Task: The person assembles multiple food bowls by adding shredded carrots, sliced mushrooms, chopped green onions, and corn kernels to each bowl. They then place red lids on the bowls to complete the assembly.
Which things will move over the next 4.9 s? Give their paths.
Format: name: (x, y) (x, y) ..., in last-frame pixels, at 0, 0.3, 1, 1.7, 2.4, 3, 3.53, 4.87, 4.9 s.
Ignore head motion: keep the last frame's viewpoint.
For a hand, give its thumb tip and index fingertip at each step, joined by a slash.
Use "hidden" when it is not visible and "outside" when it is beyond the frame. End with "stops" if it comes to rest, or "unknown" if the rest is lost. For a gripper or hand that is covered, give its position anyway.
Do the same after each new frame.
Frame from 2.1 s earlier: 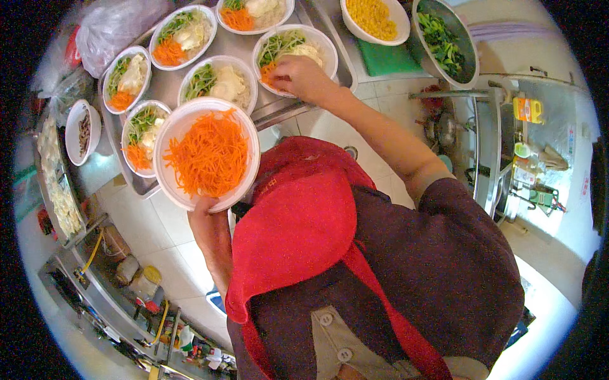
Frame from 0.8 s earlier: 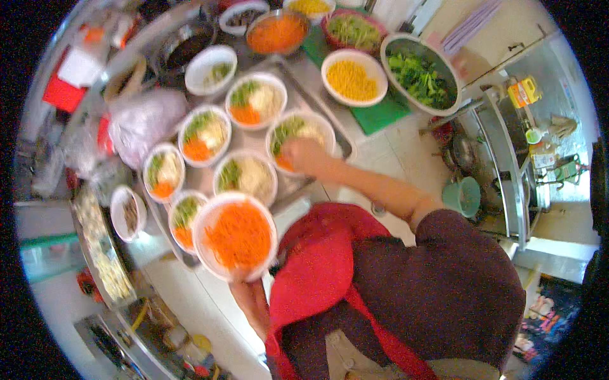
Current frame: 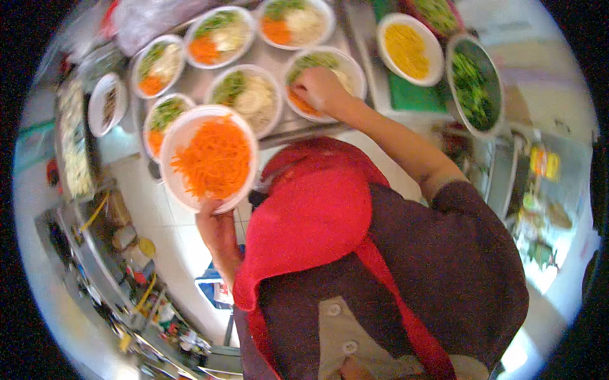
white bowl of shredded carrots: (209, 159) (216, 158) (121, 188) (112, 166) (108, 116) stops
white bowl for sliced mushrooms: (108, 104) (108, 104) (108, 104) (99, 101) (146, 132) (185, 148) (169, 161) (188, 179) (189, 178)
left hand: (218, 201)/(208, 179) (228, 202)/(212, 177) (133, 215)/(131, 199) (118, 185)/(120, 174) (110, 160)/(130, 138) (144, 163)/(159, 145) (139, 186)/(152, 171) (163, 203)/(172, 184) (163, 202)/(172, 184)
right hand: (296, 92)/(303, 90) (274, 78)/(268, 72) (127, 137)/(129, 129) (113, 99)/(117, 100) (190, 126)/(191, 128) (163, 164)/(164, 153) (297, 95)/(303, 92) (205, 197)/(177, 191) (207, 200)/(177, 194)

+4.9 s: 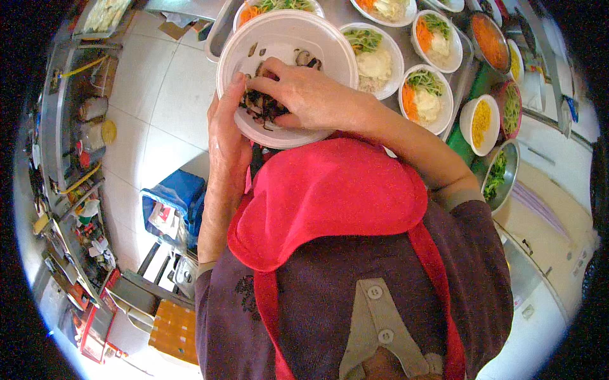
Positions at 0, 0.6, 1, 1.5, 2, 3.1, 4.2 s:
white bowl for sliced mushrooms: (287, 79) (259, 72) (232, 81) (184, 104) (187, 96) (184, 88) (223, 48)
bunch of mushroom slices: hidden (268, 68) (275, 27) (268, 31) (262, 41) (275, 41) (275, 41)
left hand: (236, 80)/(247, 70) (212, 78)/(226, 69) (187, 97)/(203, 85) (150, 130)/(163, 117) (153, 118)/(164, 108) (149, 106)/(161, 98) (172, 58)/(186, 47)
right hand: (280, 114)/(252, 84) (254, 80)/(251, 71) (262, 41)/(256, 37) (259, 41)/(259, 30) (269, 46)/(263, 38) (287, 45)/(288, 39) (226, 79)/(230, 51)

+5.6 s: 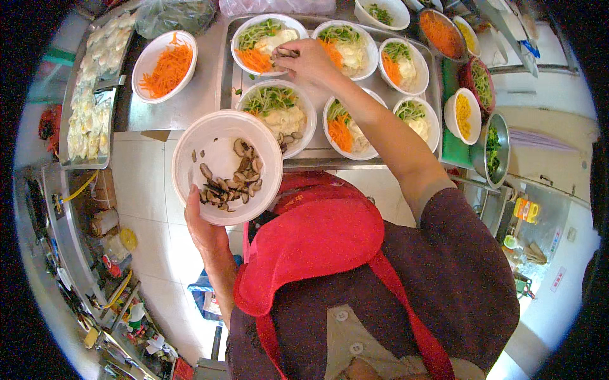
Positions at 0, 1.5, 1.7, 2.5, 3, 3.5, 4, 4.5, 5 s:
white bowl for sliced mushrooms: (227, 167) (216, 163) (216, 164) (278, 139) (281, 144) (234, 166) (229, 165) (223, 164) (257, 131)
bunch of mushroom slices: hidden hidden hidden hidden (317, 130) (296, 56) (286, 61) (291, 57) hidden
left hand: (191, 189)/(202, 175) (180, 185)/(190, 171) (182, 185)/(188, 172) (237, 150)/(240, 134) (237, 151)/(246, 136) (198, 186)/(204, 173) (195, 185)/(202, 174) (186, 184)/(196, 169) (206, 143)/(217, 129)
right hand: (278, 62)/(276, 57) (290, 62)/(290, 60) (290, 59)/(288, 56) (298, 164)/(295, 146) (306, 146)/(303, 144) (290, 50)/(288, 50) (287, 63)/(282, 59) (296, 49)/(293, 47) (246, 155)/(233, 127)

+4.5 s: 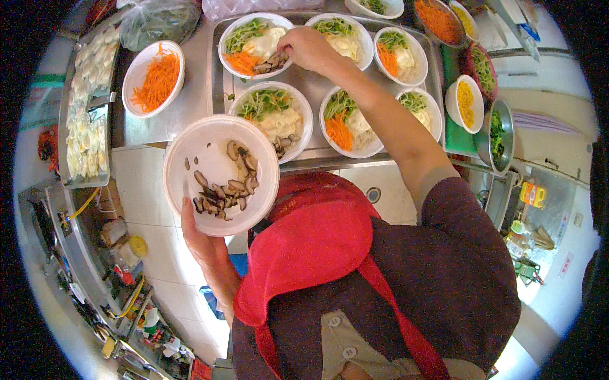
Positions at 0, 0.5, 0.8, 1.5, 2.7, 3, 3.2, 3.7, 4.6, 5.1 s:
white bowl for sliced mushrooms: (221, 175) (250, 141) (278, 144) (314, 135) (288, 161) (289, 168) (288, 172) (288, 189) (323, 174) (317, 191)
bunch of mushroom slices: hidden (232, 151) (253, 166) (281, 146) (327, 53) (322, 61) (319, 63) (312, 64) hidden hidden
left hand: (185, 200)/(194, 182) (199, 160)/(210, 142) (227, 147)/(242, 134) (272, 137)/(275, 125) (253, 192)/(249, 173) (254, 201)/(252, 183) (255, 206)/(253, 188) (261, 223)/(255, 205) (289, 192)/(279, 171) (274, 203)/(282, 185)
right hand: (285, 49)/(281, 47) (242, 166)/(225, 139) (262, 186)/(243, 165) (287, 171)/(274, 156) (336, 62)/(329, 53) (342, 63)/(333, 53) (348, 66)/(342, 62) (328, 65)/(320, 62) (321, 190)/(319, 181) (307, 252)/(296, 221)

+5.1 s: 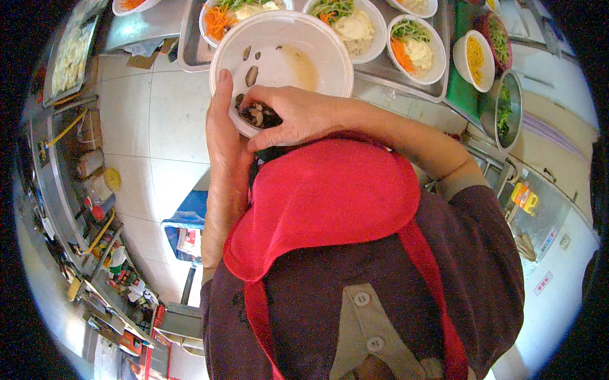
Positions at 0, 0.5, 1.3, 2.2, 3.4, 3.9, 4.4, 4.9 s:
white bowl for sliced mushrooms: (282, 77) (305, 71) (257, 109) (260, 102) (305, 80) (295, 113) (302, 120) (304, 110)
bunch of mushroom slices: (258, 114) (310, 66) (347, 45) (340, 51) (347, 49) stops
bunch of mushroom slices: hidden hidden hidden hidden (317, 115) (302, 144) (292, 160) (304, 154)
left hand: (223, 75)/(242, 69) (245, 73)/(262, 61) (220, 145)/(223, 124) (221, 133)/(223, 116) (253, 92)/(252, 82) (251, 130)/(255, 119) (255, 132)/(263, 120) (249, 119)/(266, 106)
right hand: (252, 146)/(249, 111) (294, 79)/(283, 74) (341, 51)/(331, 39) (345, 45)/(337, 41) (319, 111)/(314, 105) (313, 148)/(306, 140) (301, 167)/(297, 160) (312, 174)/(306, 156)

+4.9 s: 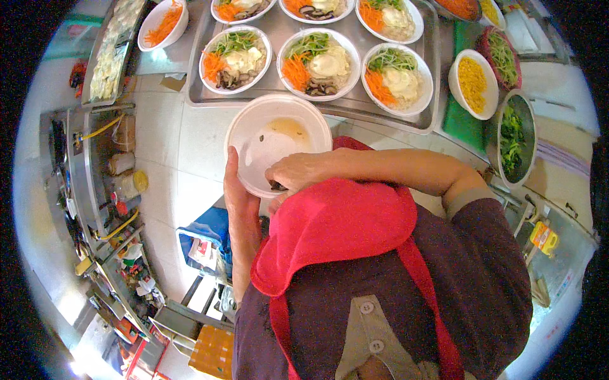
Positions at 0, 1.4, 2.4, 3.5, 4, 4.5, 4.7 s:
white bowl for sliced mushrooms: (279, 145) (291, 123) (510, 193) (486, 285) (488, 291) (503, 283) (503, 283)
bunch of mushroom slices: (277, 184) (389, 100) hidden hidden hidden hidden hidden
left hand: (227, 151)/(249, 140) (228, 133)/(239, 123) (305, 96)/(322, 86) (441, 171)/(438, 164) (491, 198)/(487, 190) outside outside
right hand: (277, 203)/(279, 186) (405, 99)/(399, 95) (433, 161)/(421, 150) (480, 287)/(475, 288) (486, 283)/(483, 286) (495, 252)/(492, 251) (480, 257)/(476, 257)

